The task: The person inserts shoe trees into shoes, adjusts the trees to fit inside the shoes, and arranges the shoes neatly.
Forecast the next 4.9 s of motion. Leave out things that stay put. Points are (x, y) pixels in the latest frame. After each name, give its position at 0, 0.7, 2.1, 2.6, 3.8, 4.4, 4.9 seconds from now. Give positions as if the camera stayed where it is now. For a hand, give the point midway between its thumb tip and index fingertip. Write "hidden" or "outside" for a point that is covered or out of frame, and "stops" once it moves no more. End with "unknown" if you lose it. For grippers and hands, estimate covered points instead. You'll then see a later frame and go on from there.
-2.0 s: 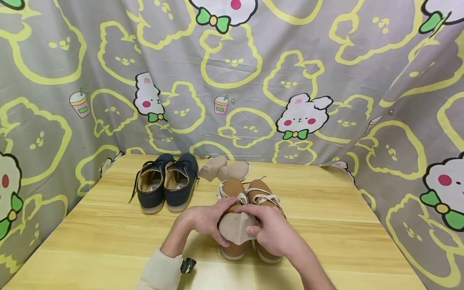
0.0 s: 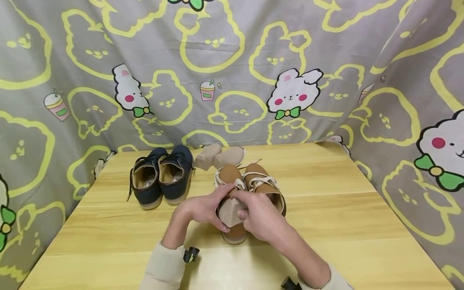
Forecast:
right hand: (236, 207) (236, 210) (231, 202) (232, 201) (236, 198) stops

